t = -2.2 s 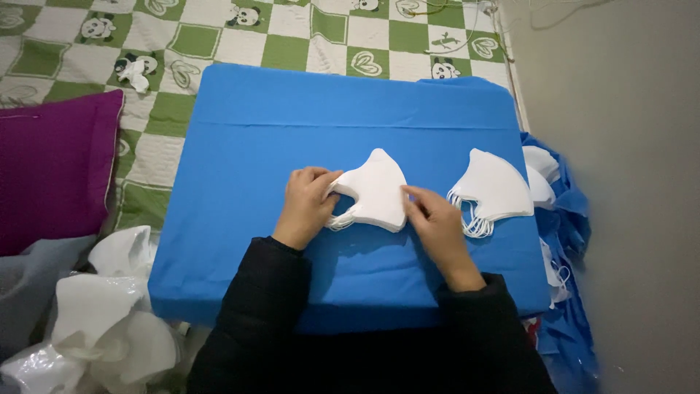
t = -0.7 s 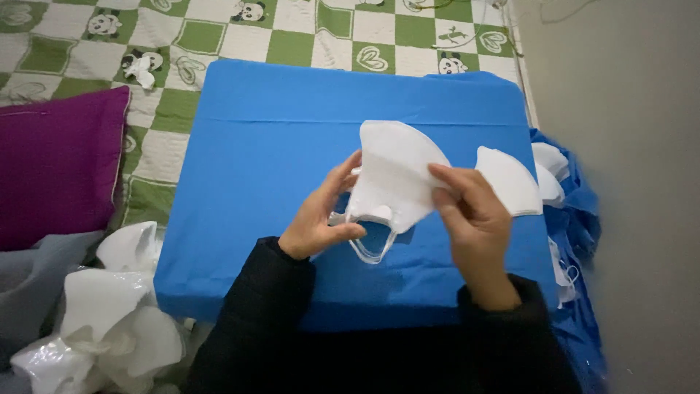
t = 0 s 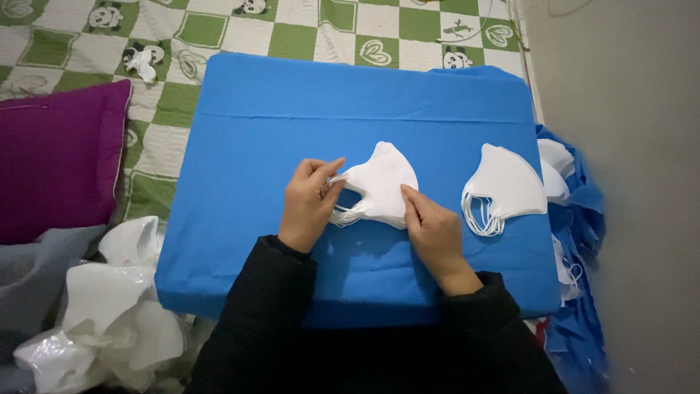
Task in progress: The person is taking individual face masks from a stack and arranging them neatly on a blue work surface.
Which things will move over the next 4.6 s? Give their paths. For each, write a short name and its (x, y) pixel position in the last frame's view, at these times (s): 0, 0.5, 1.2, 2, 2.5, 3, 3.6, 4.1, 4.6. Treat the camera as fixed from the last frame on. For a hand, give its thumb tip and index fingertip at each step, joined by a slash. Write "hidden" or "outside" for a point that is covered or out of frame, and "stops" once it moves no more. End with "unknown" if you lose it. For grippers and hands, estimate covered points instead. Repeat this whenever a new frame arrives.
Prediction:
white folded face mask: (507, 182) (507, 182) (501, 179) (501, 181) (418, 177) (386, 181) stops
left hand: (341, 181)/(343, 160) (343, 189)/(340, 170) (342, 188)/(339, 168) (332, 182)/(334, 151) (360, 223)/(342, 146) (337, 180)/(338, 159) (339, 185)/(345, 171) (341, 187)/(339, 170) (334, 191)/(335, 162)
right hand: (408, 202)/(400, 185) (411, 209)/(402, 188) (507, 183)/(514, 162) (522, 182)/(530, 173) (459, 181)/(458, 163) (413, 187)/(409, 165) (412, 187)/(402, 171) (455, 181)/(455, 160) (504, 193)/(523, 168)

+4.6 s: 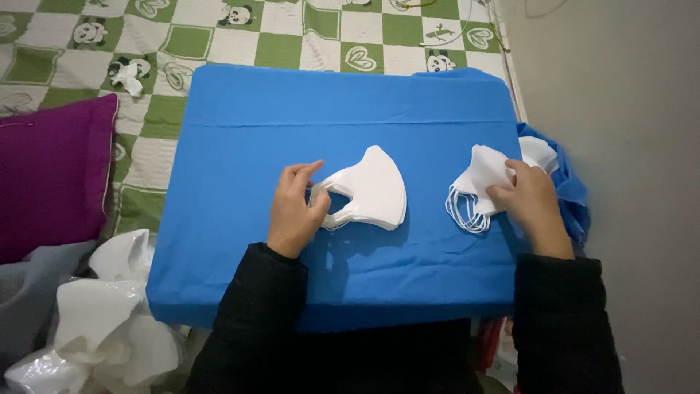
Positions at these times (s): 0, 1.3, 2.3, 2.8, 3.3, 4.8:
white folded face mask: (490, 177) (375, 184) (374, 187) (374, 187) (374, 187) hidden
white folded face mask: hidden (497, 175) (497, 175) (491, 177) (487, 168) (372, 187)
left hand: (322, 194)/(323, 166) (323, 181)/(327, 164) (328, 191)/(325, 170) (333, 190)/(329, 166) (342, 198)/(335, 161) (320, 188)/(324, 165)
right hand: (489, 189)/(507, 164) (393, 186)/(406, 158) (460, 174)/(467, 159) (495, 185)/(510, 166) (501, 180)/(498, 180) (395, 190)/(387, 176)

